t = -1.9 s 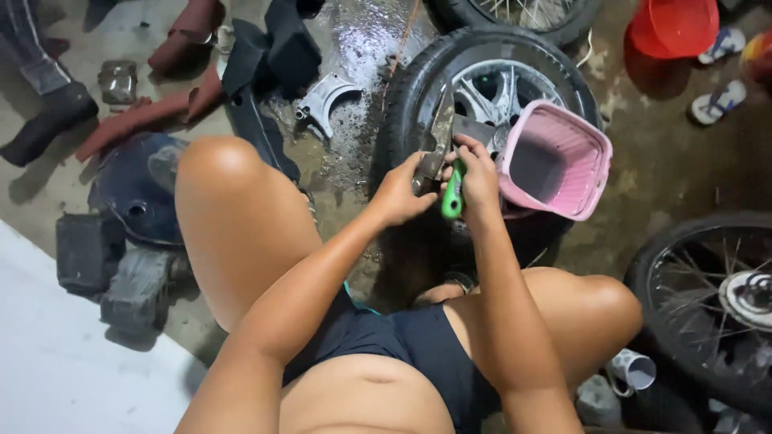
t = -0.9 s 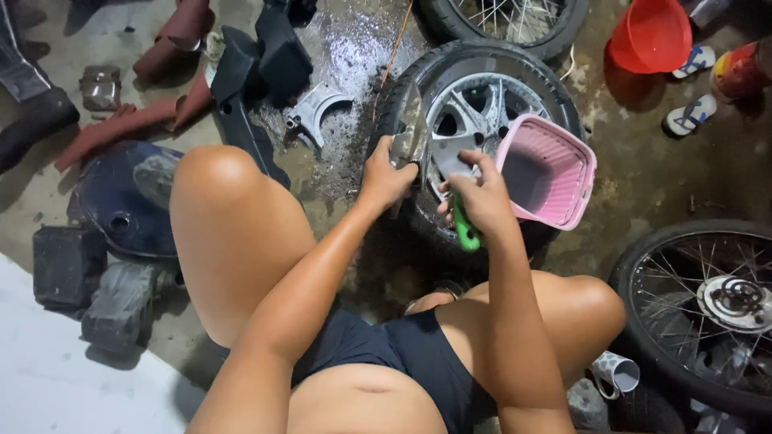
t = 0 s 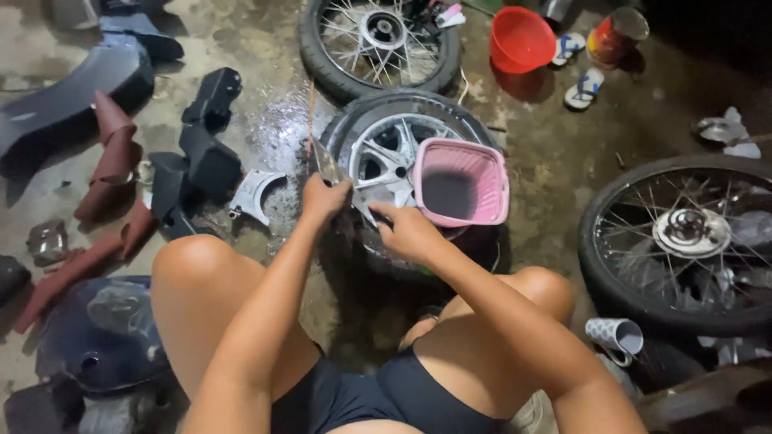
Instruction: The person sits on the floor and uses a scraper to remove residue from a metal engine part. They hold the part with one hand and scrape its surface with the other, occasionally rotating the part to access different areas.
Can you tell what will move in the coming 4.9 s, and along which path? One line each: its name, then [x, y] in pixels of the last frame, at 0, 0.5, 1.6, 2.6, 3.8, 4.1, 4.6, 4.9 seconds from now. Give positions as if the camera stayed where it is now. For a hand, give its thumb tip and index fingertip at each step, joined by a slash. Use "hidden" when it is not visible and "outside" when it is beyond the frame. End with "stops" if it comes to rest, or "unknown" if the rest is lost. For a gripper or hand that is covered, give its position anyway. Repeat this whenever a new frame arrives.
left hand: [352, 179]/[333, 181] [348, 166]/[320, 170] [331, 162]/[321, 158] [353, 175]/[337, 162] [346, 167]/[328, 158] [337, 165]/[325, 154] [347, 170]/[329, 157] [344, 168]/[333, 153]
right hand: [380, 223]/[370, 206] [377, 223]/[367, 208] [377, 232]/[370, 218] [372, 223]/[369, 207] stops

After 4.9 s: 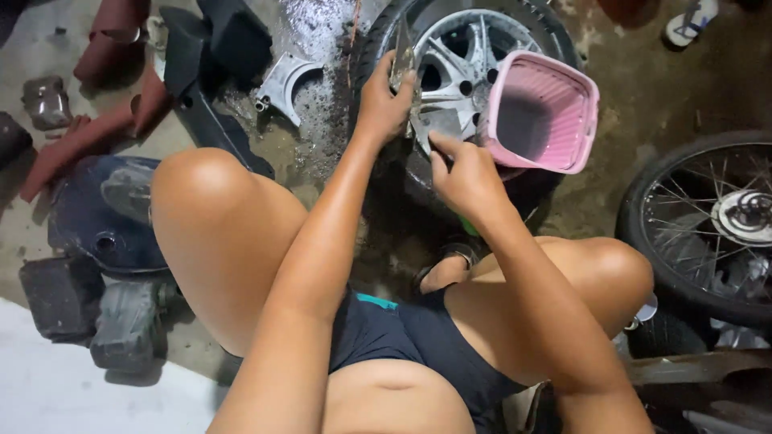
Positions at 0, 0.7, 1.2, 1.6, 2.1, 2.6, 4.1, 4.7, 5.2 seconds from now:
grimy metal engine part: [403, 63] [413, 102] [413, 101] [410, 103] [414, 108] [415, 91] [414, 77] [394, 59] [390, 55]
green-handled scraper: [439, 140] [441, 127] [441, 127] [439, 115] [444, 115] [449, 126] [449, 101] [451, 123] [436, 123]
left hand: [412, 73]/[400, 50] [410, 74]/[413, 71] [410, 75]/[412, 70] [405, 74]/[410, 71] [412, 79]/[416, 79] [411, 77]/[404, 53] [420, 84]/[403, 58] [399, 58]/[380, 44] [396, 56]/[371, 45]
right hand: [436, 151]/[432, 132] [437, 140]/[435, 121] [436, 142]/[433, 125] [433, 130]/[432, 110] [438, 132]/[439, 112] [439, 145]/[438, 125] [441, 109]/[442, 91] [438, 136]/[449, 99] [429, 137]/[427, 107]

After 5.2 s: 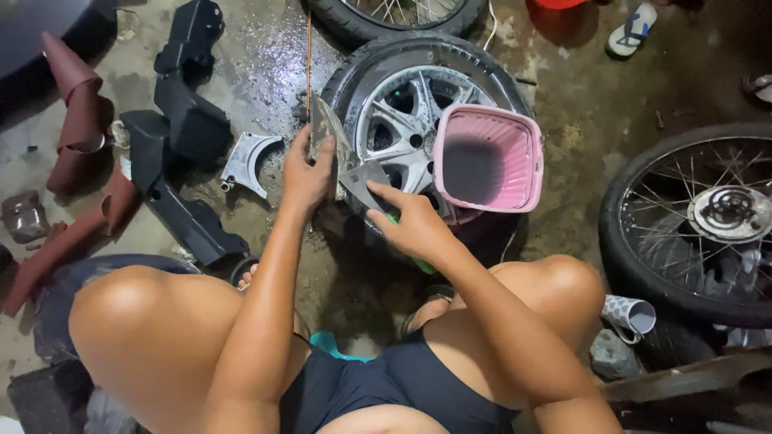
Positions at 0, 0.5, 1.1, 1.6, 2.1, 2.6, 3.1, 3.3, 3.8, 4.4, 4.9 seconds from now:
grimy metal engine part: [328, 135] [336, 141] [345, 138] [347, 139] [349, 136] [348, 144] [356, 144] [346, 140] stops
green-handled scraper: [378, 195] [393, 207] [386, 210] [384, 206] [387, 189] [386, 182] [391, 168] [388, 181] [390, 177] [384, 175] [384, 176]
left hand: [332, 137]/[311, 127] [338, 137]/[326, 122] [354, 141]/[333, 121] [351, 142]/[336, 123] [356, 146]/[341, 126] stops
right hand: [372, 211]/[368, 181] [389, 224]/[381, 198] [394, 233]/[376, 210] [391, 230]/[375, 208] [391, 211]/[376, 190] [387, 207]/[373, 187] [390, 198]/[377, 177] [388, 204]/[374, 184] [389, 208]/[374, 185] [388, 206]/[374, 183] [392, 209]/[370, 178]

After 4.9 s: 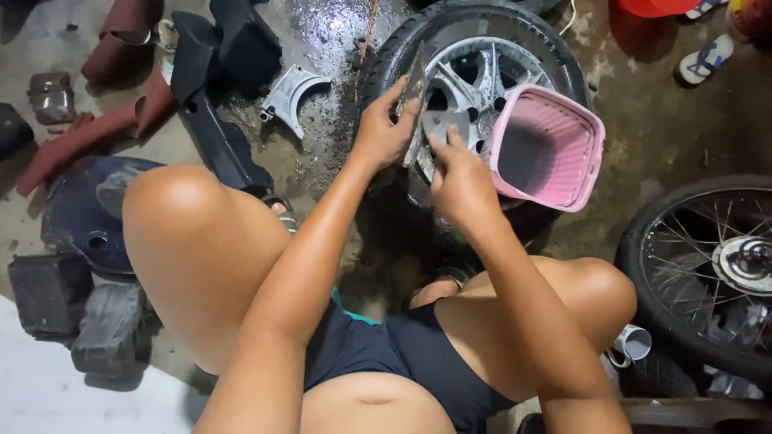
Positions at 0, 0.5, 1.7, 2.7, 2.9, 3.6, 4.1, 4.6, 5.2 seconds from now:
green-handled scraper: [444, 137] [441, 160] [441, 157] [446, 160] [448, 149] [453, 151] [453, 139] [460, 136] [452, 151]
left hand: [417, 100]/[406, 74] [417, 101]/[408, 75] [414, 100]/[400, 76] [423, 103]/[407, 76] [422, 101]/[407, 75] [425, 104]/[414, 79] [426, 106]/[413, 81] [427, 112]/[416, 86] [426, 101]/[413, 77]
right hand: [444, 173]/[428, 136] [438, 191]/[424, 160] [438, 193]/[422, 170] [442, 188]/[429, 161] [446, 181]/[432, 154] [448, 178]/[435, 153] [446, 168]/[436, 144] [449, 166]/[441, 143] [449, 170]/[444, 149]

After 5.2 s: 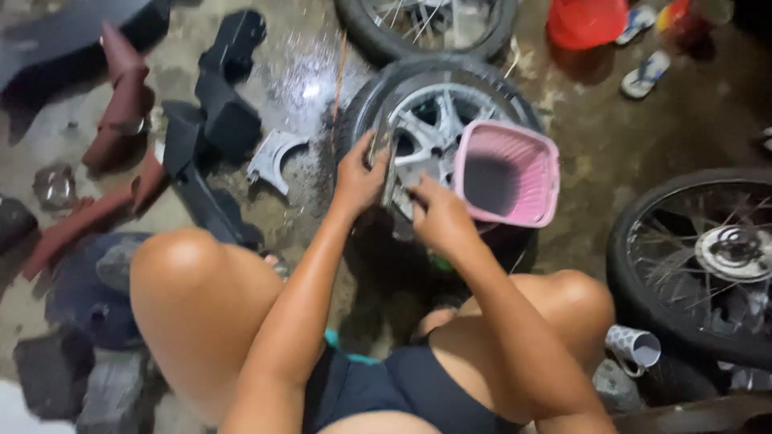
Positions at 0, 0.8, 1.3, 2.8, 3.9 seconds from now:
green-handled scraper: [416, 188] [411, 215] [409, 209] [414, 212] [405, 216]
right hand: [415, 205]/[409, 187] [420, 247]/[401, 218] [424, 235]/[402, 224] [418, 233]/[409, 210] [410, 235]/[403, 217]

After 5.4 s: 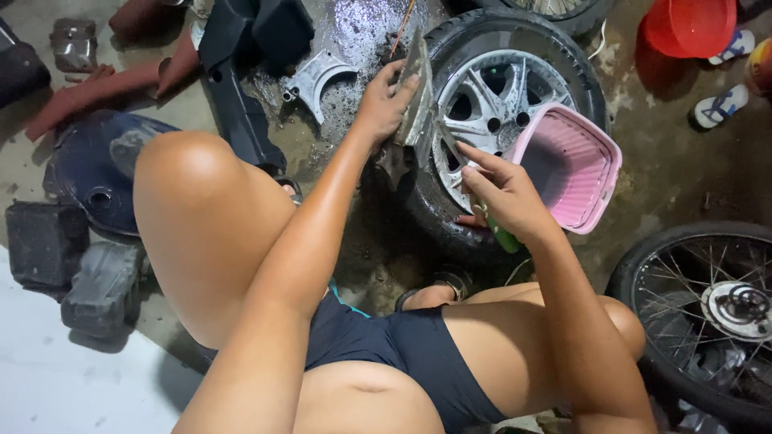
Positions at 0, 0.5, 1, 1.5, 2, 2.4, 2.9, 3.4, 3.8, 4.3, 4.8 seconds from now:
grimy metal engine part: [416, 92] [422, 90] [448, 104] [449, 110] [443, 104] [427, 96] [436, 93] [444, 92] [435, 94] [405, 104] [399, 112]
green-handled scraper: [470, 175] [463, 170] [455, 179] [456, 180] [447, 172] [433, 162] [469, 159] [464, 155] [464, 157] [484, 172] [482, 176]
left hand: [417, 81]/[413, 65] [427, 82]/[418, 63] [458, 103]/[445, 80] [460, 107]/[447, 82] [451, 102]/[437, 77] [423, 89]/[409, 68] [439, 95]/[419, 71] [449, 87]/[425, 67] [437, 86]/[418, 66] [402, 76]/[380, 63] [390, 85]/[372, 84]
right hand: [464, 174]/[455, 146] [458, 193]/[452, 160] [456, 199]/[450, 177] [457, 198]/[448, 174] [446, 190]/[439, 165] [436, 178]/[429, 150] [466, 169]/[467, 140] [459, 169]/[461, 144] [462, 176]/[463, 150] [484, 186]/[487, 158] [481, 195]/[482, 167]

